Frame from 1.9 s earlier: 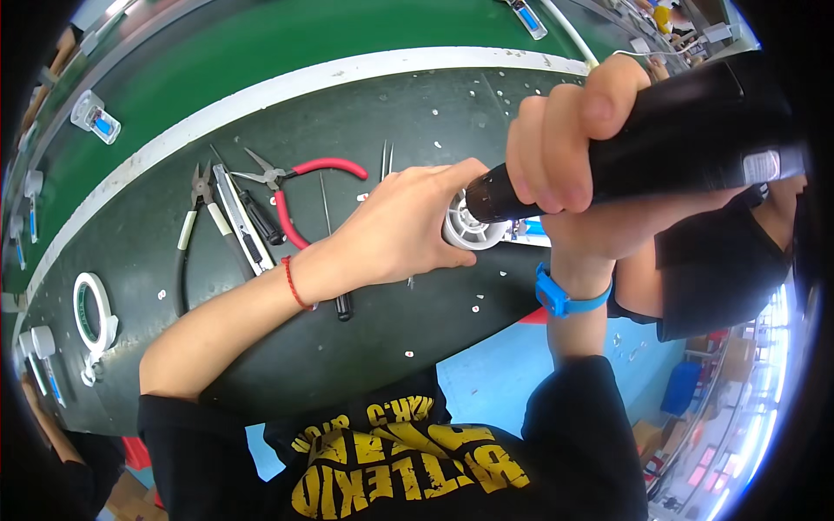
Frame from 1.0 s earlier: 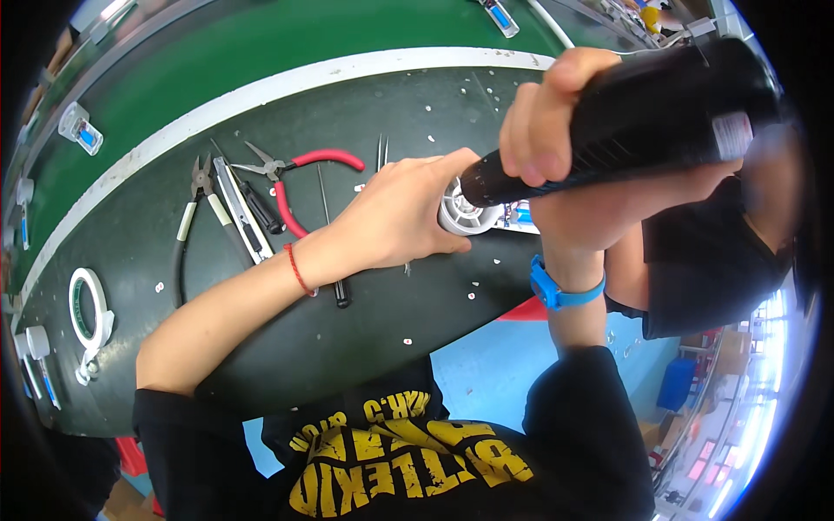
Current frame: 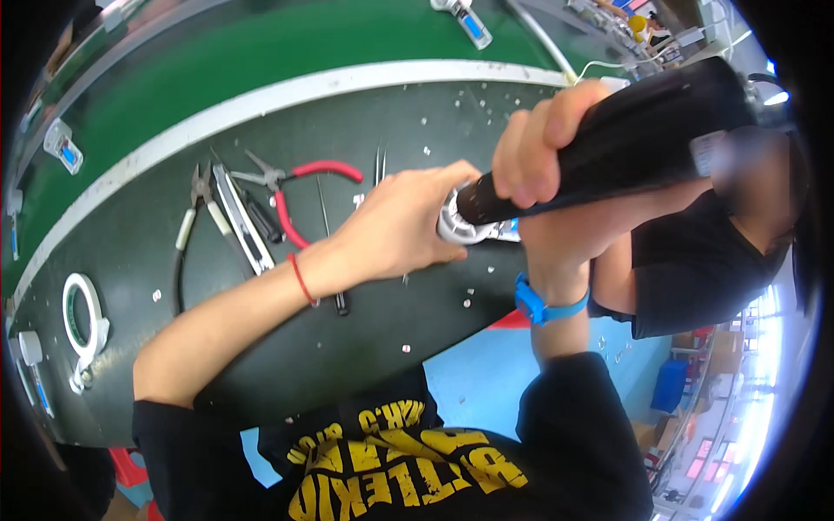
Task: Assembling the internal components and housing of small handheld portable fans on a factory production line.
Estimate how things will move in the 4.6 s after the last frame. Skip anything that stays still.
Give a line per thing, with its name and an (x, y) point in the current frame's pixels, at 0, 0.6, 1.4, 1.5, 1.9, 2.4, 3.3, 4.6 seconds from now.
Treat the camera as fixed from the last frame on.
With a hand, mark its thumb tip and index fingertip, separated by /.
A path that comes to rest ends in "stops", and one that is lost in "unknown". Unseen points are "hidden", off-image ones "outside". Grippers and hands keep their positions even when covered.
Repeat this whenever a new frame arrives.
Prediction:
black electric screwdriver: (612, 143) (597, 126) (538, 168) (538, 168) (538, 168) (538, 168) (538, 168) hidden
white handheld fan with blue battery: (480, 225) (468, 228) (454, 205) (429, 217) hidden (755, 355) (497, 213) hidden
left hand: (457, 250)/(474, 189) (449, 257)/(455, 199) (389, 228)/(473, 148) (372, 219)/(465, 146) (297, 57)/outside (349, 74)/outside unknown
right hand: (725, 196)/(564, 136) (669, 149)/(472, 115) (499, 119)/(417, 178) (440, 210)/(400, 257) unknown

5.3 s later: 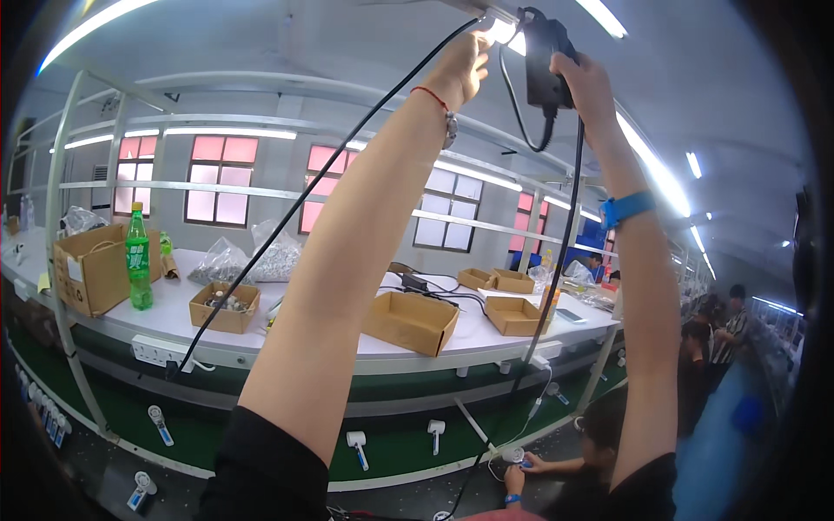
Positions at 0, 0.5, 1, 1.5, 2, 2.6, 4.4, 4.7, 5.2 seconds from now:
black power adapter with cable: (547, 63) (546, 57) (560, 52) (561, 46) (551, 53) (541, 46) (448, 418) hidden hidden
left hand: (482, 36)/(485, 36) (450, 16)/(467, 22) (502, 8)/(500, 18) outside/(496, 16) (496, 6)/outside outside (351, 464)/(357, 445) outside (395, 520)/(390, 505)
right hand: (554, 60)/(552, 66) (560, 43)/(544, 56) (577, 35)/(550, 47) (572, 24)/(550, 37) (570, 38)/(551, 47) (562, 31)/(544, 41) (425, 456)/(424, 454) outside/(468, 515) outside

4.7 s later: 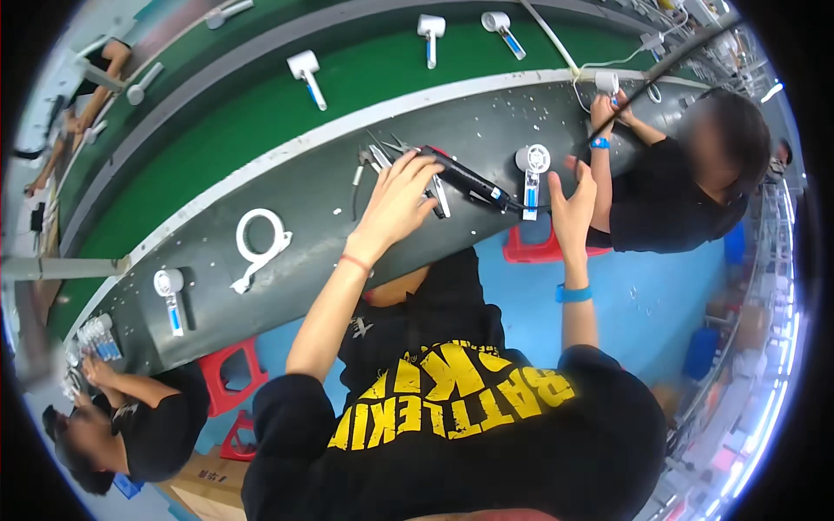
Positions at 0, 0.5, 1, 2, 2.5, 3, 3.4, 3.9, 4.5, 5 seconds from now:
black electric screwdriver: (469, 180) (477, 133) (471, 139) (455, 153) stops
white handheld fan with blue battery: (532, 177) (532, 168) (545, 198) (543, 249) (565, 111) (538, 122) (538, 122) (538, 122) hidden hidden
metal tweezers: (442, 198) (442, 198) (442, 198) (442, 198) (442, 198) (443, 192) (443, 187) (444, 181) (446, 155) (348, 181)
white handheld fan with blue battery: (308, 76) (308, 76) (308, 76) (308, 76) (261, 92) (249, 98) (295, 104) (239, 146) (247, 111) (221, 118)
left hand: (436, 200)/(438, 170) (471, 153)/(463, 129) (479, 122)/(462, 120) (391, 213)/(382, 204) (294, 98)/(263, 104) (261, 116)/(254, 108) (273, 103)/(277, 89) (199, 134)/(222, 113) (204, 132)/(242, 105) (183, 146)/(227, 109)
right hand: (553, 176)/(575, 159) (530, 183)/(548, 168) (538, 196)/(538, 195) (566, 288)/(558, 253) (570, 94)/(588, 101) (392, 153)/(386, 144) (402, 156)/(402, 143) (438, 157)/(427, 143) (451, 136)/(443, 107) (338, 154)/(308, 107)

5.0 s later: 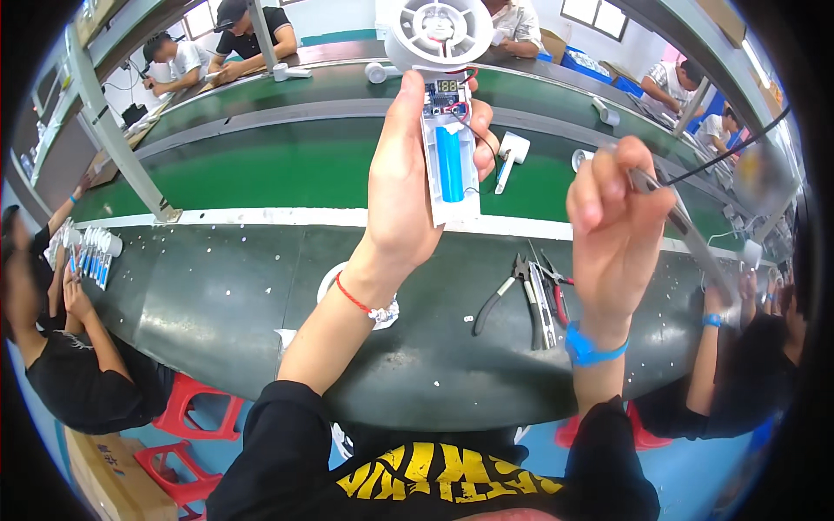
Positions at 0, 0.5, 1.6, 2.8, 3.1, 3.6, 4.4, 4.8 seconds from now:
metal tweezers: (684, 232) (592, 234) (547, 248) (600, 208) (541, 174) (605, 213) (602, 210) (588, 187)
white handheld fan with blue battery: (444, 104) (439, 116) (443, 114) (495, 138) (487, 131) (458, 149) (471, 161) (470, 156)
left hand: (404, 78)/(481, 87) (413, 86)/(490, 98) (415, 85)/(487, 100) (491, 140)/(530, 176) (482, 135)/(522, 148) (452, 121)/(512, 144) (472, 133)/(527, 160) (469, 128)/(499, 168)
right hand: (647, 203)/(615, 135) (545, 210)/(534, 184) (495, 243)/(490, 217) (573, 175)/(539, 161) (570, 168)/(522, 151) (572, 168)/(532, 147) (572, 162)/(527, 152) (539, 149)/(511, 154)

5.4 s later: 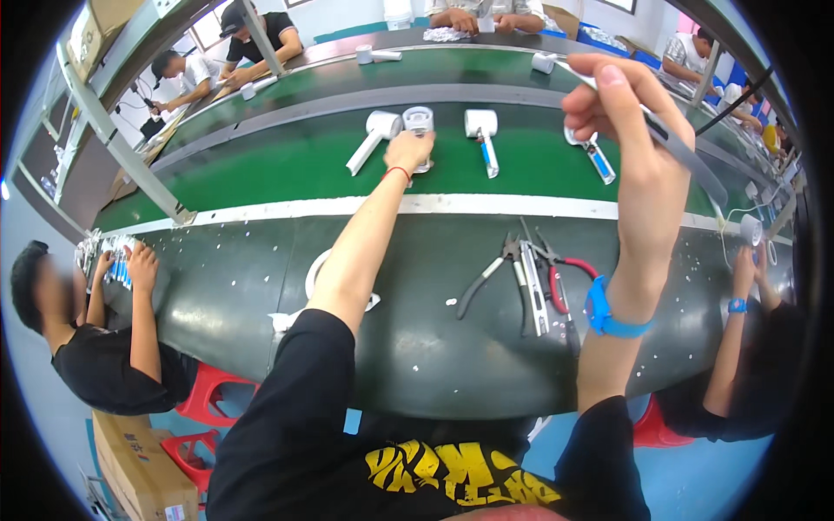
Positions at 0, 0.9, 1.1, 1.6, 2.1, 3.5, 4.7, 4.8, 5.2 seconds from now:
metal tweezers: (649, 124) (505, 152) (509, 166) (514, 162) (471, 221) (557, 170) (666, 122) (693, 107) (723, 161)
white handheld fan with blue battery: (418, 135) hidden hidden hidden hidden (310, 144) stops
white handheld fan with blue battery: (374, 138) (357, 79) (310, 83) (250, 119) (223, 135) (290, 124) (374, 127) (413, 130) (425, 138)
white handheld fan with blue battery: (483, 137) (483, 137) (483, 137) (483, 137) (483, 137) (483, 137) (483, 137) (483, 137) (372, 140)
left hand: (433, 135)/(423, 146) (369, 65)/(391, 67) (332, 51)/(388, 45) (280, 64)/(382, 44) (307, 69)/(361, 50) (388, 96)/(463, 117) (447, 121)/(443, 125) (445, 129)/(441, 133) (413, 121)/(386, 116)
right hand: (612, 69)/(576, 65) (451, 129)/(443, 106) (461, 145)/(456, 112) (468, 134)/(449, 120) (408, 199)/(403, 185) (496, 124)/(469, 117) (615, 69)/(589, 54) (673, 73)/(635, 45) (721, 119)/(666, 62)

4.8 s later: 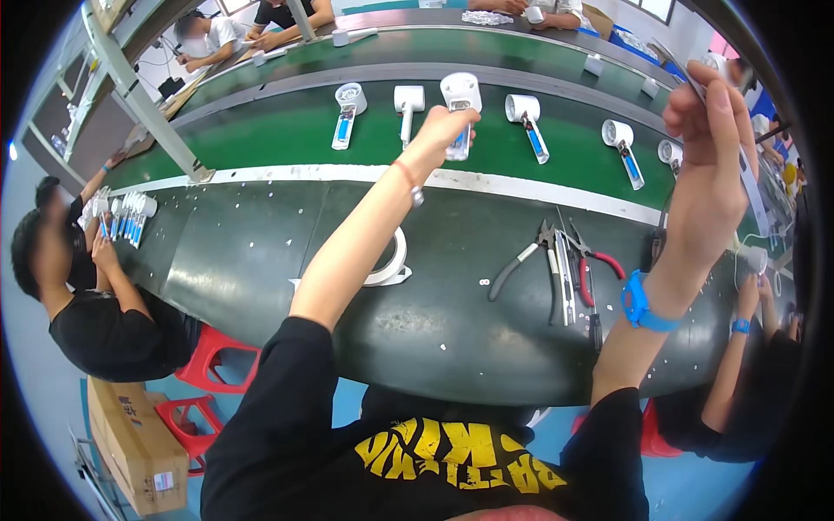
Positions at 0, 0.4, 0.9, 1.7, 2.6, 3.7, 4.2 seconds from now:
metal tweezers: (723, 130) (749, 183) (655, 143) (589, 153) (515, 218) (571, 160) (531, 156)
white handheld fan with blue battery: (460, 112) (475, 121) stops
white handheld fan with blue battery: (408, 111) (394, 120) (385, 59) (407, 42) (398, 54) (442, 62) (413, 62)
left hand: (473, 116)/(467, 119) (436, 106)/(410, 98) (392, 64)/(393, 69) (397, 44)/(433, 8) (382, 40)/(418, 23) (462, 49)/(473, 57) (431, 42)/(464, 64)
right hand: (710, 97)/(678, 66) (752, 149)/(711, 91) (620, 96)/(588, 76) (554, 108)/(530, 99) (463, 183)/(456, 168) (529, 165)/(521, 144) (506, 165)/(484, 148)

